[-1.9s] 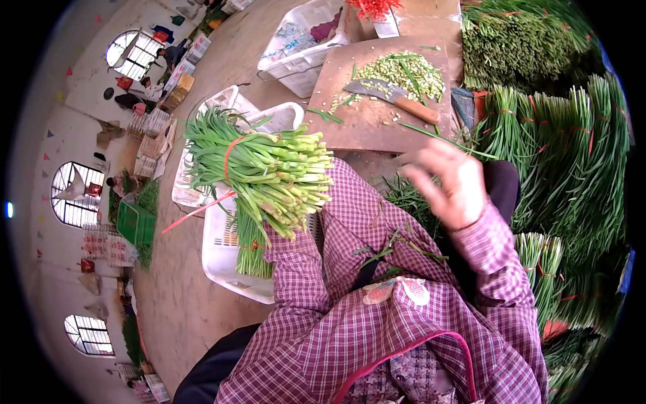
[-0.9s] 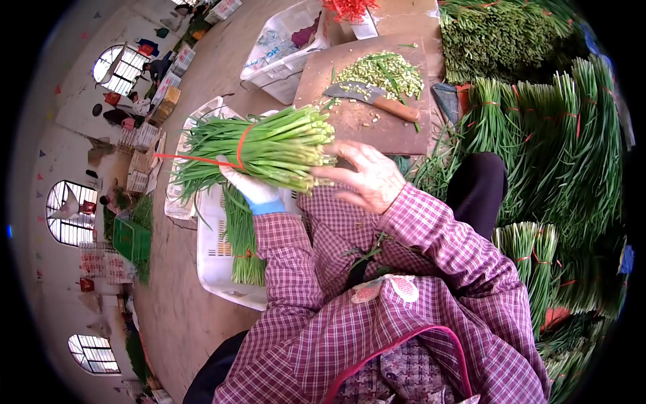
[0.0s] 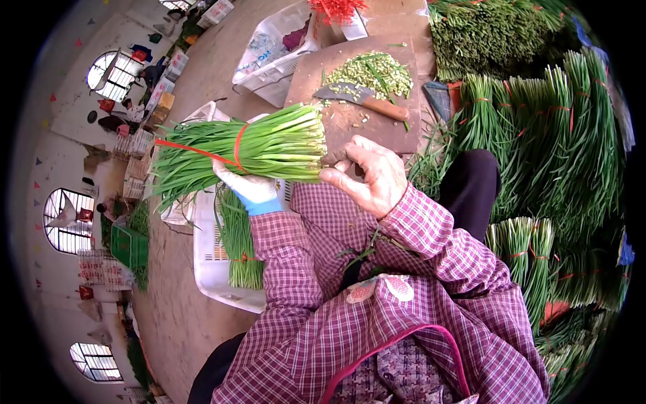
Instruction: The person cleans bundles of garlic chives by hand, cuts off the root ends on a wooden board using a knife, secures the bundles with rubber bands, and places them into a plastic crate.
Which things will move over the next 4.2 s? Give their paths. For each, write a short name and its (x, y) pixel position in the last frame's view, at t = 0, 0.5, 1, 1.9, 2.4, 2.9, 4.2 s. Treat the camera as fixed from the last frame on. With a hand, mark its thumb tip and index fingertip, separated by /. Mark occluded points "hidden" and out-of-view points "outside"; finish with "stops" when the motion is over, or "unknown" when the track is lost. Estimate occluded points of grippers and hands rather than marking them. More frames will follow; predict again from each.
garlic chive bundle with red tie: (250, 148) (246, 152) (249, 149) (261, 146) (284, 119) (558, 215) (613, 280)
left hand: (212, 159)/(229, 132) (213, 155)/(233, 132) (212, 150)/(234, 131) (218, 152)/(237, 129) (232, 126)/(249, 103) (546, 215)/(571, 208) unknown
right hand: (329, 177)/(344, 167) (359, 162)/(379, 161) (375, 149)/(379, 139) (334, 169)/(347, 156) (424, 166)/(438, 149) (547, 244)/(601, 199) (574, 247)/(588, 237)

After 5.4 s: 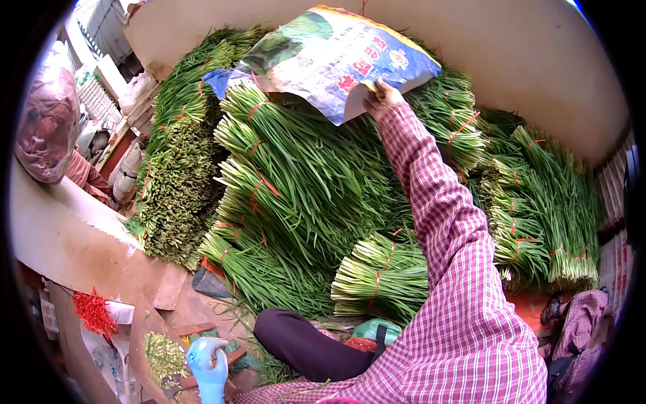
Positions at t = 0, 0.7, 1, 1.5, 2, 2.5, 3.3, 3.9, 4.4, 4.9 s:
blue printed woven sack: (333, 59) (221, 58) (270, 66) (275, 102) stops
garlic chive bundle with red tie: (449, 121) (449, 121) (449, 121) (449, 121) (441, 132) (423, 254) outside outside outside outside
left hand: (218, 352)/(222, 347) (200, 290)/(143, 259) (225, 164)/(181, 110) (232, 203)/(230, 184) (203, 281)/(197, 265) (307, 351)/(304, 331) outside/(180, 403) outside outside outside
right hand: (376, 76)/(372, 81) (180, 167)/(173, 154) (202, 168)/(196, 170) (372, 151)/(373, 137) (441, 154)/(439, 122) (425, 272)/(419, 264) outside/(203, 393) outside outside outside

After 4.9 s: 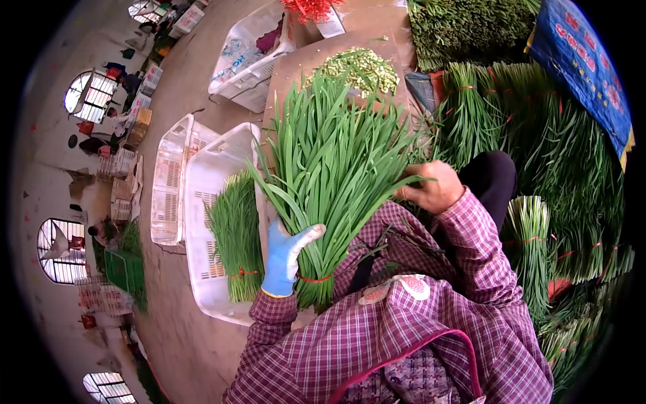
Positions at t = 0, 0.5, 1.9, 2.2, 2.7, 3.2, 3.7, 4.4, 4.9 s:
garlic chive bundle with red tie: (328, 192) (336, 193) (344, 191) (341, 188) (356, 188) (357, 187) (333, 182) (308, 193) (305, 191)
left hand: (319, 226)/(306, 204) (342, 228)/(329, 209) (338, 218)/(326, 200) (335, 222)/(325, 208) (350, 222)/(342, 213) (347, 222)/(338, 212) (305, 223)/(289, 206) (277, 230)/(289, 212) (276, 232)/(286, 210)
right hand: (395, 191)/(400, 178) (343, 188)/(347, 177) (346, 181)/(346, 163) (358, 159)/(367, 154) (371, 116)/(375, 101) (362, 129)/(363, 116) (398, 134)/(401, 111) (370, 189)/(372, 169) (330, 208)/(326, 197)

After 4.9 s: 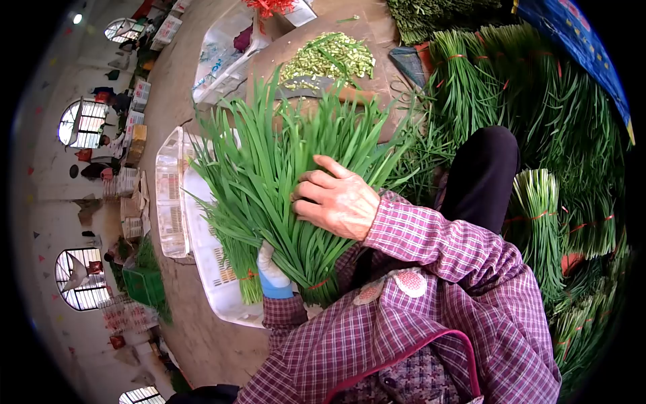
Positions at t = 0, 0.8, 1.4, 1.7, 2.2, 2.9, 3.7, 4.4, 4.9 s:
left hand: (265, 242)/(273, 217) (260, 246)/(270, 220) (259, 248)/(269, 223) (261, 248)/(269, 222) (260, 248)/(268, 222) (259, 254)/(270, 228) (265, 256)/(276, 228) (259, 255)/(268, 228) (254, 252)/(265, 227)
right hand: (310, 216)/(303, 206) (325, 188)/(323, 175) (312, 166)/(313, 150) (300, 178)/(310, 155) (308, 171)/(314, 164) (363, 102)/(351, 106) (304, 159)/(317, 141) (385, 63)/(381, 59) (379, 151)/(383, 139)

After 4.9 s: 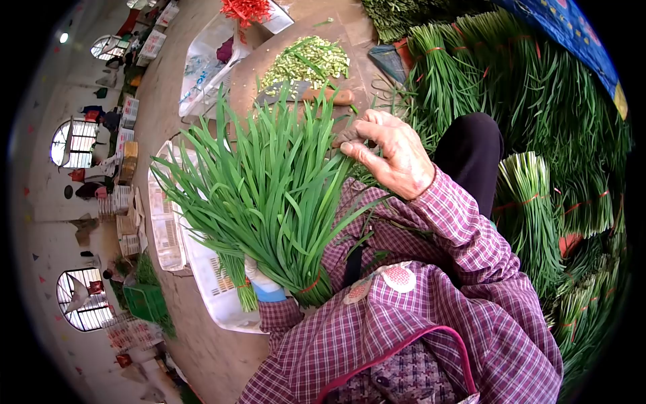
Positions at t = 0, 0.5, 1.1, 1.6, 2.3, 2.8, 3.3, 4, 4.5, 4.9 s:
garlic chive bundle with red tie: (275, 200) (274, 200) (249, 193) (329, 126) (283, 146) (276, 157) (273, 157) (263, 160) (275, 174) (273, 185)
left hand: (245, 257)/(254, 232) (243, 256)/(253, 232) (220, 231)/(229, 210) (222, 176)/(234, 144) (251, 177)/(267, 155) (257, 186)/(266, 164) (257, 195)/(249, 170) (248, 190)/(249, 167) (255, 205)/(259, 185) (265, 216)/(265, 201)
right hand: (353, 147)/(357, 135) (323, 183)/(325, 168) (367, 140)/(379, 103) (345, 166)/(330, 148) (333, 189)/(345, 177) (320, 149)/(318, 138) (322, 150)/(323, 134) (285, 177)/(272, 156) (318, 198)/(307, 177) (276, 177)/(270, 167)

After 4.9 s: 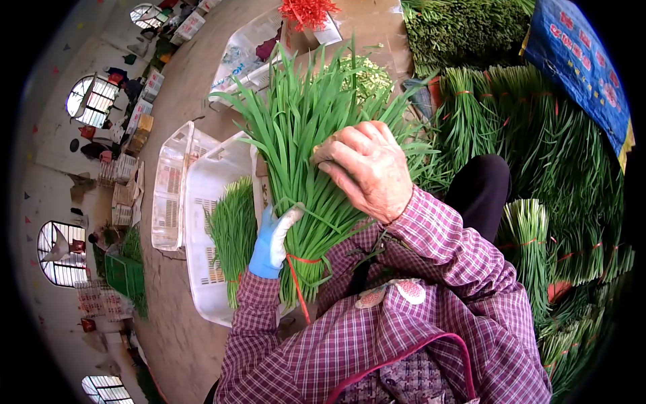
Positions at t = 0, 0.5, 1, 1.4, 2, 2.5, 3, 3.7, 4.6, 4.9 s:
garlic chive bundle with red tie: (308, 182) (310, 187) (319, 199) (329, 200) (331, 203) (334, 205) (334, 204) (330, 196) (241, 152) (225, 166)
left hand: (296, 209)/(295, 196) (301, 216)/(297, 198) (311, 232)/(306, 216) (327, 237)/(317, 217) (301, 230)/(303, 222) (309, 231)/(307, 222) (306, 232)/(304, 221) (296, 215)/(304, 206) (236, 192)/(234, 159) (219, 177)/(207, 146)
right hand: (330, 170)/(328, 160) (317, 175)/(326, 165) (382, 109)/(369, 119) (317, 199)/(312, 185) (373, 179)/(363, 168) (346, 164)/(343, 156) (336, 165)/(351, 162) (399, 126)/(416, 85) (271, 178)/(254, 117) (238, 195)/(232, 123)

